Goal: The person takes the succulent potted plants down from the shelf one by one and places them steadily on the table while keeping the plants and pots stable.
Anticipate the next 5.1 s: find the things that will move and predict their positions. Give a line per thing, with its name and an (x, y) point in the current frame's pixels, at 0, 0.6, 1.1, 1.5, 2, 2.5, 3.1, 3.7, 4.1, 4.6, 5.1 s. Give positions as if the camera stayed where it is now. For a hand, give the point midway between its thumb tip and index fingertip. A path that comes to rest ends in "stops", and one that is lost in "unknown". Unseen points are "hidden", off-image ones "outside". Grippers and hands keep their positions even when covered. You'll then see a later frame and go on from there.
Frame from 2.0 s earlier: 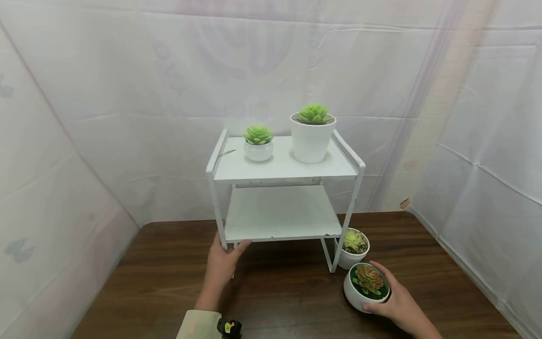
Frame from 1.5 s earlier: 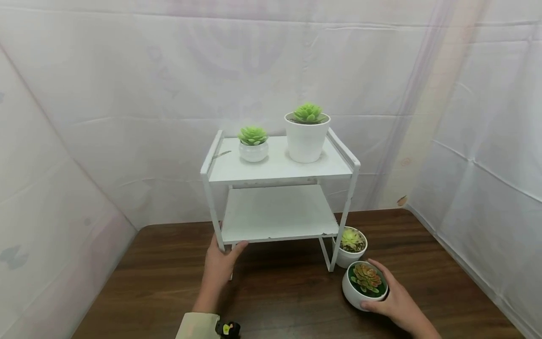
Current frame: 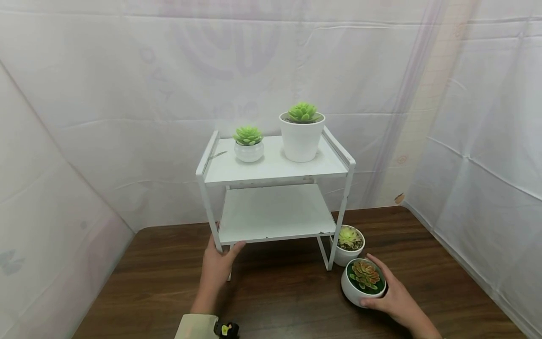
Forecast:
right hand: (359, 277) (361, 276) (363, 272) (363, 266) (364, 259) (363, 252) (363, 244) (362, 237) (360, 232) (359, 227) (358, 222)

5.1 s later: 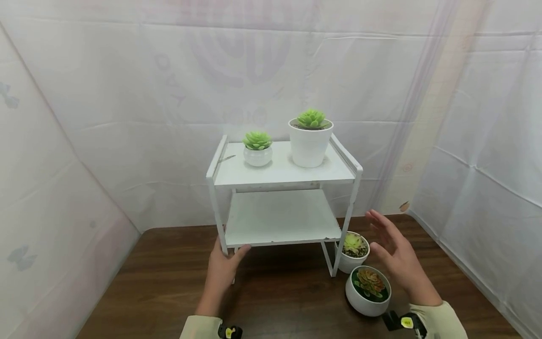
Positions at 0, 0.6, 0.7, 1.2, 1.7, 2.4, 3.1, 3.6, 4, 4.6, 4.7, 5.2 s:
right hand: (364, 228) (361, 224) (361, 222) (361, 214) (362, 206) (364, 198) (366, 189) (363, 181) (360, 175) (353, 173) (351, 173) (346, 172)

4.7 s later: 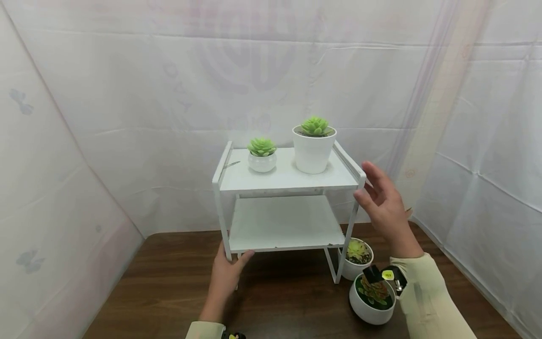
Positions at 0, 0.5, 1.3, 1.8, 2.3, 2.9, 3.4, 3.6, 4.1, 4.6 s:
right hand: (354, 178) (349, 177) (345, 176) (341, 175) (340, 175) (341, 175) (340, 175) (340, 175) stops

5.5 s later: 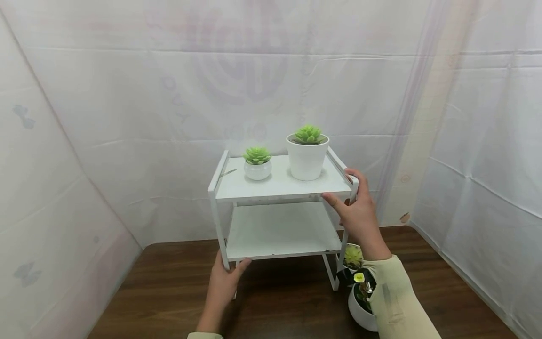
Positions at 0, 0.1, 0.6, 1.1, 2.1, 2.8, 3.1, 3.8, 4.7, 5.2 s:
left hand: (232, 250) (231, 250) (232, 250) (230, 250) (221, 246) (220, 239) (218, 238) (222, 234) (218, 229) (213, 227)

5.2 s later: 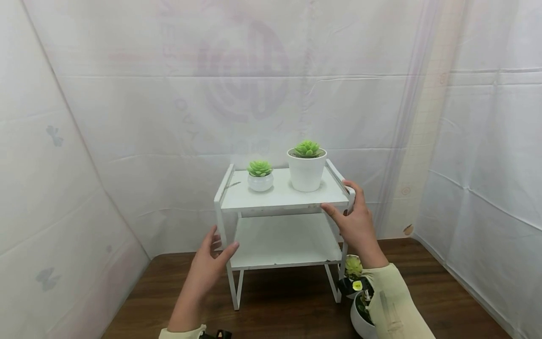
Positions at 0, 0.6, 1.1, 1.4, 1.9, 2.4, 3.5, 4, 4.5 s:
left hand: (218, 234) (215, 229) (213, 225) (212, 222) (209, 219) (206, 216) (203, 210) (206, 208) (214, 205)

